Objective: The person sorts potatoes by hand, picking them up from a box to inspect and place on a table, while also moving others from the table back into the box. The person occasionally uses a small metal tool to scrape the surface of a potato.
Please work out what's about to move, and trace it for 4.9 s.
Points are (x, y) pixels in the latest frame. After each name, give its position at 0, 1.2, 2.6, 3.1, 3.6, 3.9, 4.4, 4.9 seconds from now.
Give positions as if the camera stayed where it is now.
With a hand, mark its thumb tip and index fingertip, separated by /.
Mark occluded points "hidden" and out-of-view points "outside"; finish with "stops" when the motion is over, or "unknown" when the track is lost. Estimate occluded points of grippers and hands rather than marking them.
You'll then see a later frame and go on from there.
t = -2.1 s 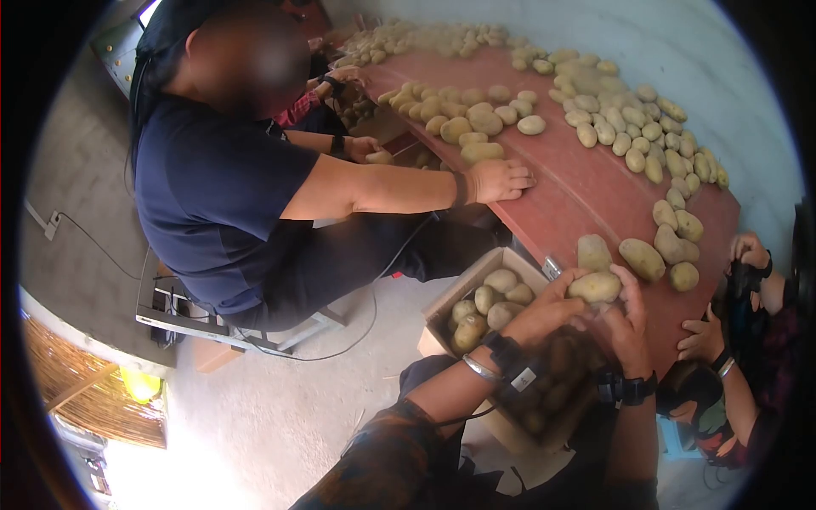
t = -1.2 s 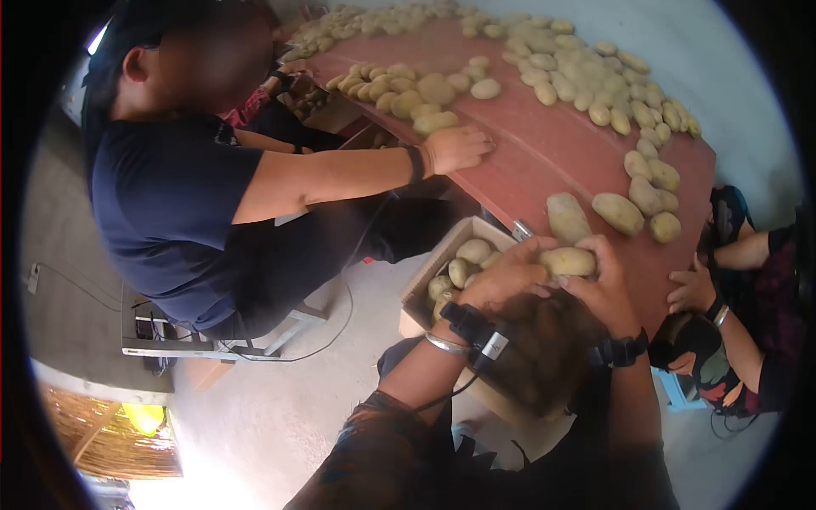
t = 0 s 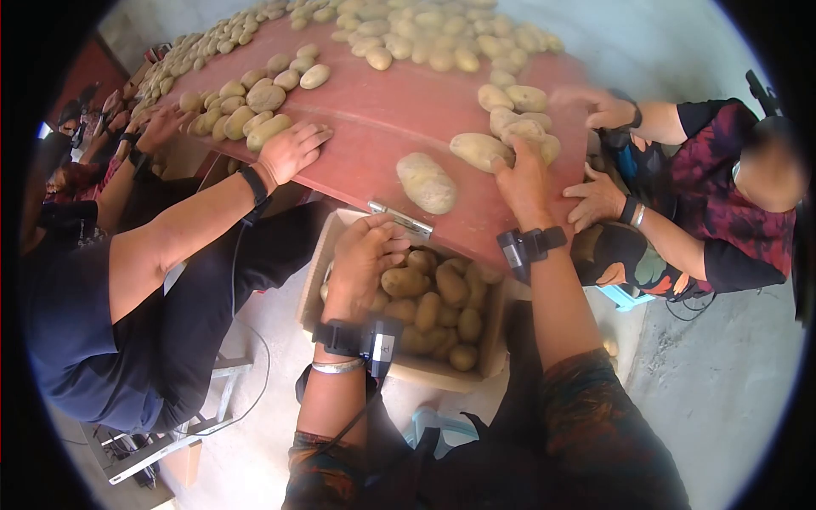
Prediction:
oblong tan potato: (481, 152) (491, 168) (410, 257) hidden hidden hidden hidden hidden
large pale potato: (426, 182) (426, 182) (426, 182) (427, 181) (414, 201) (405, 200) (402, 198) (409, 214)
left hand: (386, 225)/(390, 219) (387, 223)/(396, 221) (329, 212)/(342, 213) (350, 213)/(363, 211) (363, 208)/(376, 210) (361, 208)/(384, 213) (355, 210)/(358, 191) (362, 222)/(361, 192)
right hand: (496, 158)/(507, 141) (497, 178)/(502, 149) (415, 277)/(392, 243) (444, 193)/(447, 172) (425, 198)/(423, 169) (430, 190)/(421, 172) (425, 204)/(418, 170) (404, 259)/(395, 197)

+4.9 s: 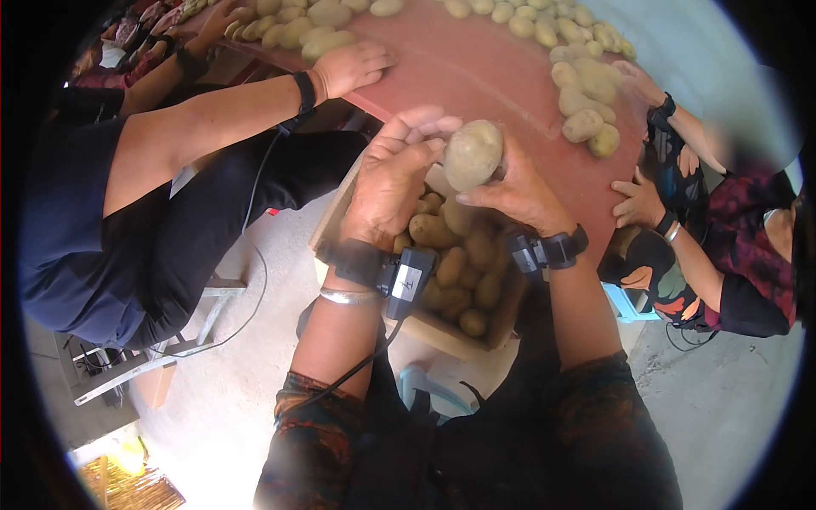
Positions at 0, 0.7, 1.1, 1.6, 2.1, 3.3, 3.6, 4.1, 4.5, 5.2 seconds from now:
large pale potato: (473, 154) (440, 249) (415, 200) (437, 182) (437, 182) hidden hidden hidden hidden hidden
pale speckled potato: (583, 125) (583, 125) (583, 125) (583, 125) (582, 125) (458, 164) (460, 155) (492, 152) (492, 158) (482, 147)
dusty brown potato: hidden hidden hidden hidden hidden (575, 103) (555, 133) (560, 163) stops
left hand: (435, 142)/(441, 111) (304, 126)/(324, 116) (315, 122)/(333, 115) (343, 124)/(363, 117) (396, 130)/(411, 127) (447, 147)/(453, 135) (449, 148)/(452, 127) (484, 172)/(480, 122) (489, 173)/(490, 131) (446, 128)/(467, 127)
right hand: (462, 197)/(465, 131) (460, 272)/(457, 236) (438, 227)/(437, 195) (500, 134)/(504, 126) (577, 130)/(591, 104) (573, 116)/(589, 99) (560, 151)/(567, 125) (495, 179)/(500, 125) (489, 184)/(495, 133) (493, 183)/(504, 134)

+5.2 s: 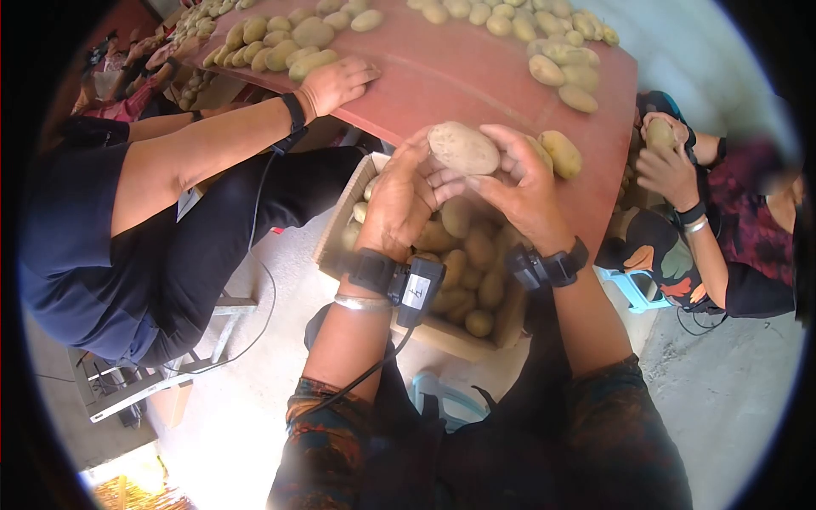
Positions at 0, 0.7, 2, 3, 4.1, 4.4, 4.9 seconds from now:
pale speckled potato: (463, 148) (485, 169) hidden hidden hidden hidden hidden
dusty brown potato: (541, 154) hidden (483, 156) (468, 189) (470, 216) (446, 232) (411, 260)
left hand: (422, 134)/(444, 131) (405, 138)/(431, 157) (432, 161)/(441, 163) (434, 165)/(464, 205) (347, 137)/(365, 145) (349, 138)/(369, 147) (355, 138)/(375, 148)
right hand: (471, 181)/(479, 132) (470, 184)/(485, 147) (491, 177)/(494, 131) (493, 196)/(481, 157) (459, 251)/(458, 206) (447, 262)/(445, 218) (528, 152)/(533, 139)

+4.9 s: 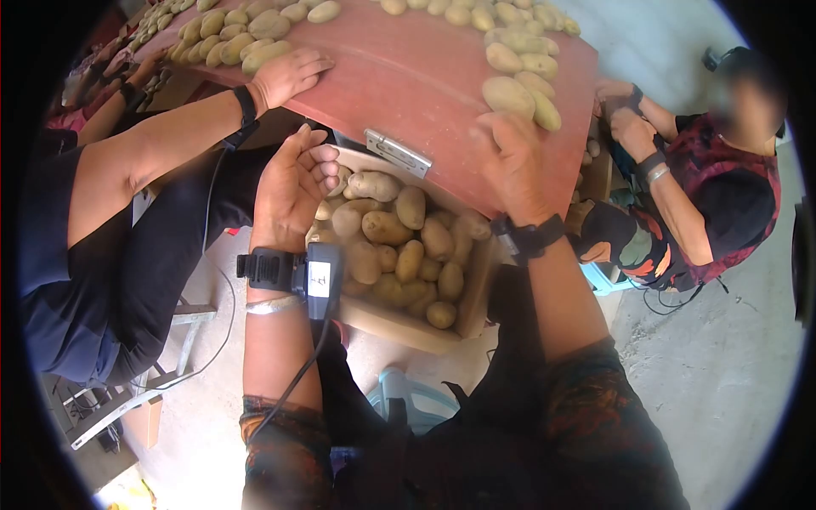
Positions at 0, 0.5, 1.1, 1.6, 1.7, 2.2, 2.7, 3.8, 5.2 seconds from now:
smooth yellow potato: (510, 138) (506, 136) (428, 195) (438, 209) stops
left hand: (301, 127)/(322, 137) (289, 130)/(308, 136) (246, 141)/(263, 141) (253, 138)/(270, 139) (256, 137)/(273, 138) (293, 131)/(309, 135) (364, 140)/(380, 148) (334, 132)/(354, 138) (252, 140)/(271, 140)
right hand: (479, 133)/(484, 120) (500, 141)/(513, 115) (428, 221)/(418, 186) (447, 213)/(441, 201) (447, 214)/(443, 203) (442, 208)/(442, 191) (436, 211)/(436, 194) (502, 142)/(510, 129) (458, 253)/(452, 236)

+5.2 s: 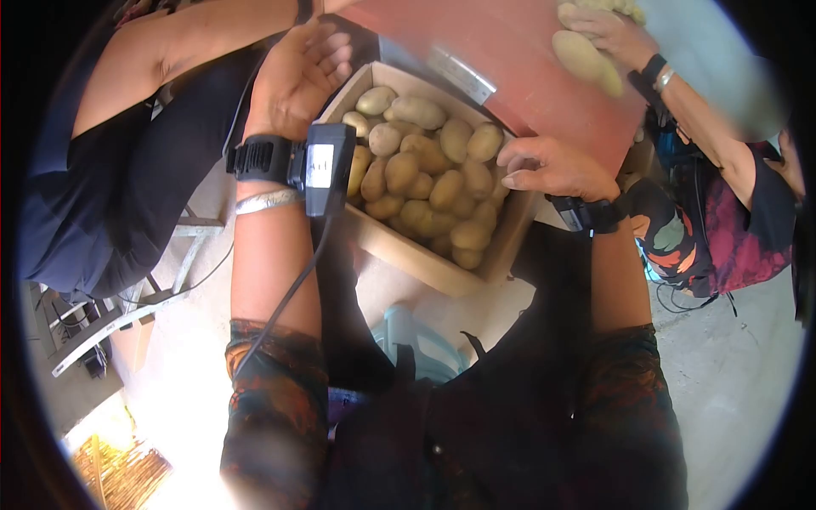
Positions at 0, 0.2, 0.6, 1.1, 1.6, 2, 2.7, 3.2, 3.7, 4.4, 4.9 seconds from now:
long greenish potato: (609, 78) (609, 78) (609, 78) (609, 78) (610, 78) (607, 83) (605, 101) (618, 107) (509, 99) (478, 111) (487, 121)
left hand: (310, 25)/(329, 30) (318, 25)/(336, 31) (345, 22)/(362, 30) (383, 21)/(397, 33) (405, 28)/(422, 38) (402, 35)/(418, 43) (408, 32)/(423, 42) (408, 30)/(419, 38) (487, 53)/(492, 82) (471, 61)/(477, 64) (325, 14)/(342, 21)
right hand: (511, 183)/(505, 166) (504, 179)/(505, 168) (564, 94)/(561, 92) (616, 89)/(616, 92) (606, 90)/(614, 89) (611, 91)/(621, 79) (621, 107)/(631, 98) (623, 103)/(632, 96) (526, 82)/(522, 51) (467, 118)/(472, 68) (489, 129)/(486, 99)

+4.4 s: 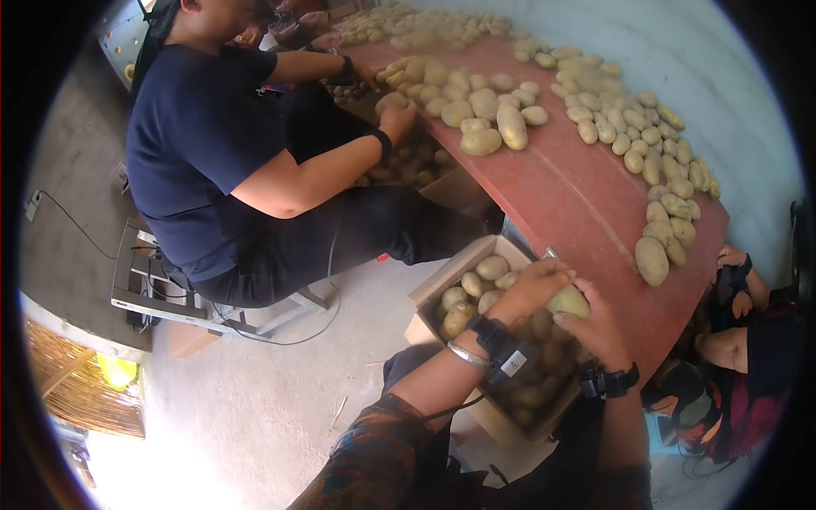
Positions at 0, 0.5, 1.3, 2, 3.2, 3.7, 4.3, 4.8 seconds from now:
long greenish potato: (567, 301) (571, 309) (498, 279) (498, 279) (498, 279) (498, 279) hidden hidden
large oval tan potato: (651, 260) (651, 260) (651, 260) (651, 260) (646, 272) (623, 308) (577, 282) (609, 294)
left hand: (571, 274)/(574, 274) (485, 209)/(493, 215) (453, 200)/(465, 203) (475, 203)/(484, 207) (493, 219)/(501, 223) (491, 214)/(500, 220) (560, 250)/(570, 271) (557, 254)/(564, 260)
right hand: (557, 318)/(570, 279) (569, 327)/(574, 301) (534, 335)/(539, 312) (681, 291)/(670, 280) (649, 288)/(663, 269) (613, 311)/(631, 281) (585, 290)/(595, 253) (601, 307)/(619, 267)

